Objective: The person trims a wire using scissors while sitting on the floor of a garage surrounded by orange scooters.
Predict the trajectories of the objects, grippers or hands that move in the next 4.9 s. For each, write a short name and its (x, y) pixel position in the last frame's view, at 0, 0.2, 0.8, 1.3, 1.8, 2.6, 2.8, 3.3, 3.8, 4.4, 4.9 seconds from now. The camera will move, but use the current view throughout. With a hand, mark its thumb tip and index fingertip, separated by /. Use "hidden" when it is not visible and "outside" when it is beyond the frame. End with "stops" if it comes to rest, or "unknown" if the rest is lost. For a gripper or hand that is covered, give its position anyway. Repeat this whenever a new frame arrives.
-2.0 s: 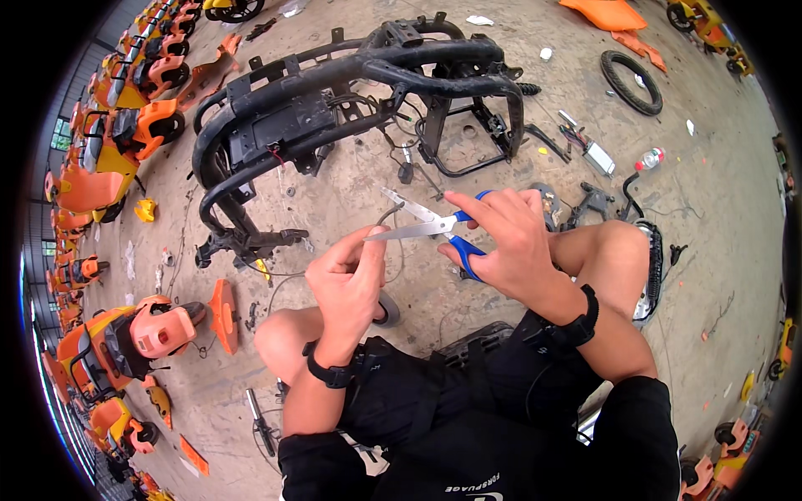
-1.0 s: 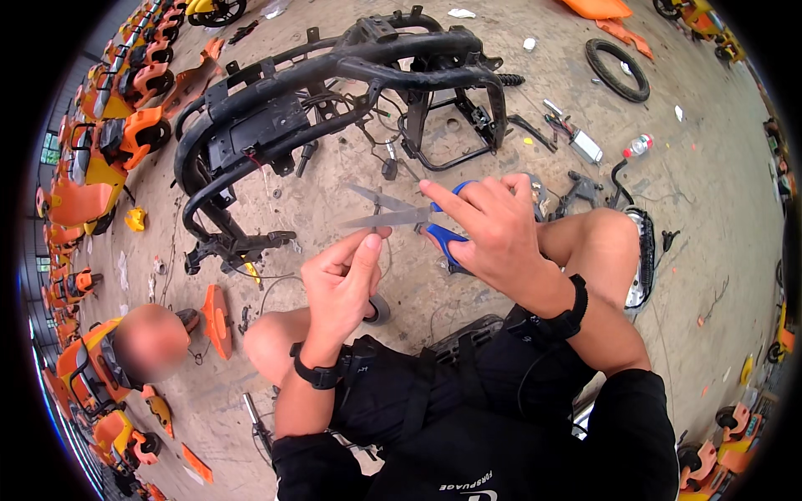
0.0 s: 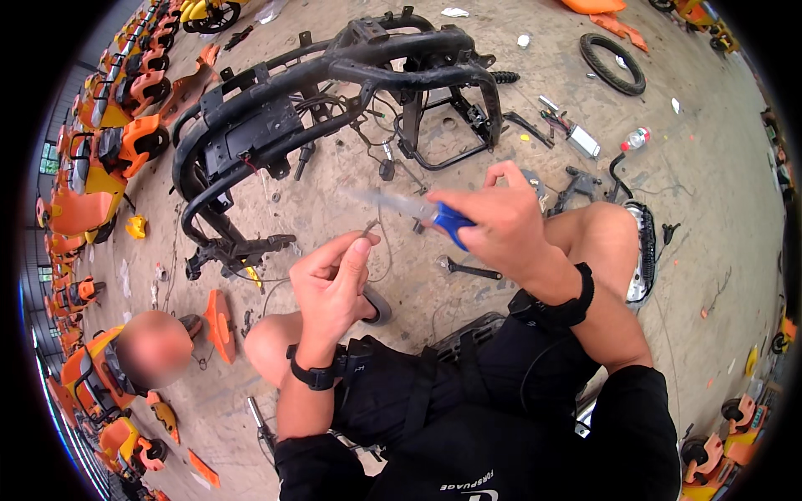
blue-handled scissors: (429, 212) (489, 136) (437, 193) (404, 188) (428, 164) (410, 195) (418, 190) (431, 196) (414, 221) (402, 231) (403, 229)
short dark wire: (365, 233) (359, 233) (379, 237) (369, 223) (373, 220) (337, 233) (343, 234) (353, 242) (311, 225) (303, 219) (305, 224)
left hand: (362, 242)/(372, 239) (361, 244)/(369, 236) (376, 244)/(376, 238) (365, 226)/(369, 225) (362, 228)/(352, 214) (356, 230)/(356, 205) (360, 233)/(354, 202) (366, 247)/(362, 214) (326, 222)/(329, 210) (298, 222)/(304, 213) (298, 225)/(301, 214)
right hand: (446, 215)/(437, 187) (458, 183)/(469, 143) (418, 242)/(413, 187) (402, 232)/(394, 190) (409, 205)/(409, 186) (394, 229)/(390, 219) (406, 221)/(400, 212) (420, 231)/(410, 221) (416, 249)/(418, 199) (415, 248)/(415, 210) (418, 245)/(415, 208)

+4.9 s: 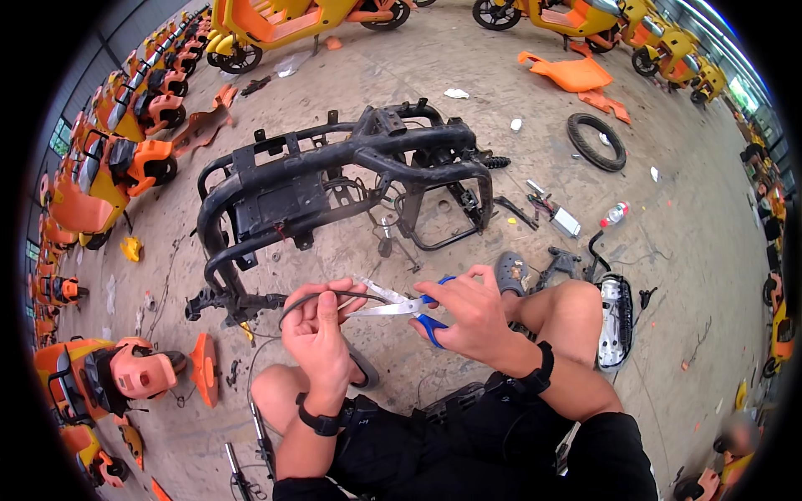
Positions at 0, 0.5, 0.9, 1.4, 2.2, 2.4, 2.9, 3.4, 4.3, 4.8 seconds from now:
blue-handled scissors: (410, 306) (408, 305) (410, 304) (412, 296) (395, 289) (391, 294) (389, 300) (387, 300) (418, 288) (422, 287)
short dark wire: (330, 293) (332, 293) (334, 291) (339, 291) (351, 294) (354, 290) (355, 291) (350, 293) (367, 296) (366, 296)
left hand: (325, 294)/(326, 284) (325, 293)/(328, 285) (324, 291)/(331, 286) (327, 291)/(333, 283) (346, 292)/(346, 287) (350, 290)/(349, 286) (357, 290)/(353, 286) (359, 293)/(355, 288) (388, 304)/(391, 296) (386, 302)/(385, 296)
right hand: (421, 320)/(422, 289) (423, 318)/(425, 289) (426, 316)/(425, 287) (428, 309)/(430, 287) (396, 327)/(394, 290) (399, 329)/(397, 294) (400, 334)/(395, 300) (395, 330)/(393, 297) (403, 324)/(398, 293) (406, 319)/(400, 289)

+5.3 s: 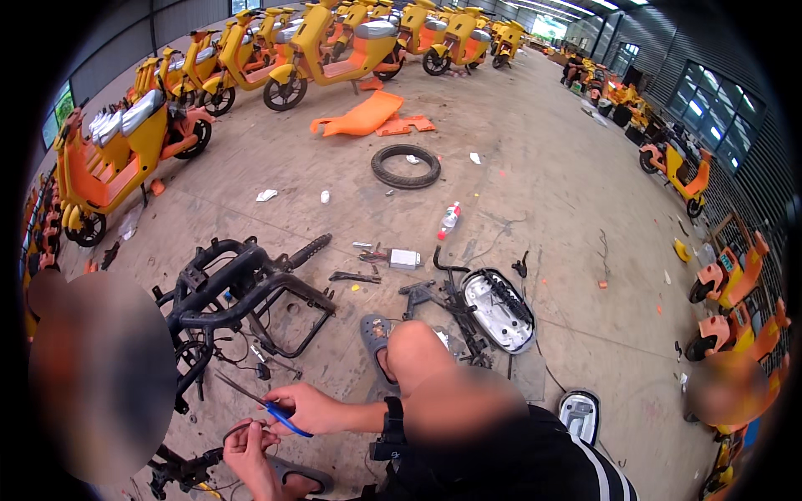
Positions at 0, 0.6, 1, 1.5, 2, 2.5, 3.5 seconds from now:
blue-handled scissors: (263, 402) (260, 397) (262, 395) (276, 399) (274, 424) (271, 422) (269, 419)
short dark wire: (247, 426) (247, 427) (245, 425) (246, 427) (226, 430) stops
left hand: (249, 423)/(246, 419) (244, 426)/(257, 423) (235, 427)/(243, 418) (255, 427)/(255, 420) (230, 430)/(229, 422) (224, 434)/(220, 426) (227, 438)/(220, 431)

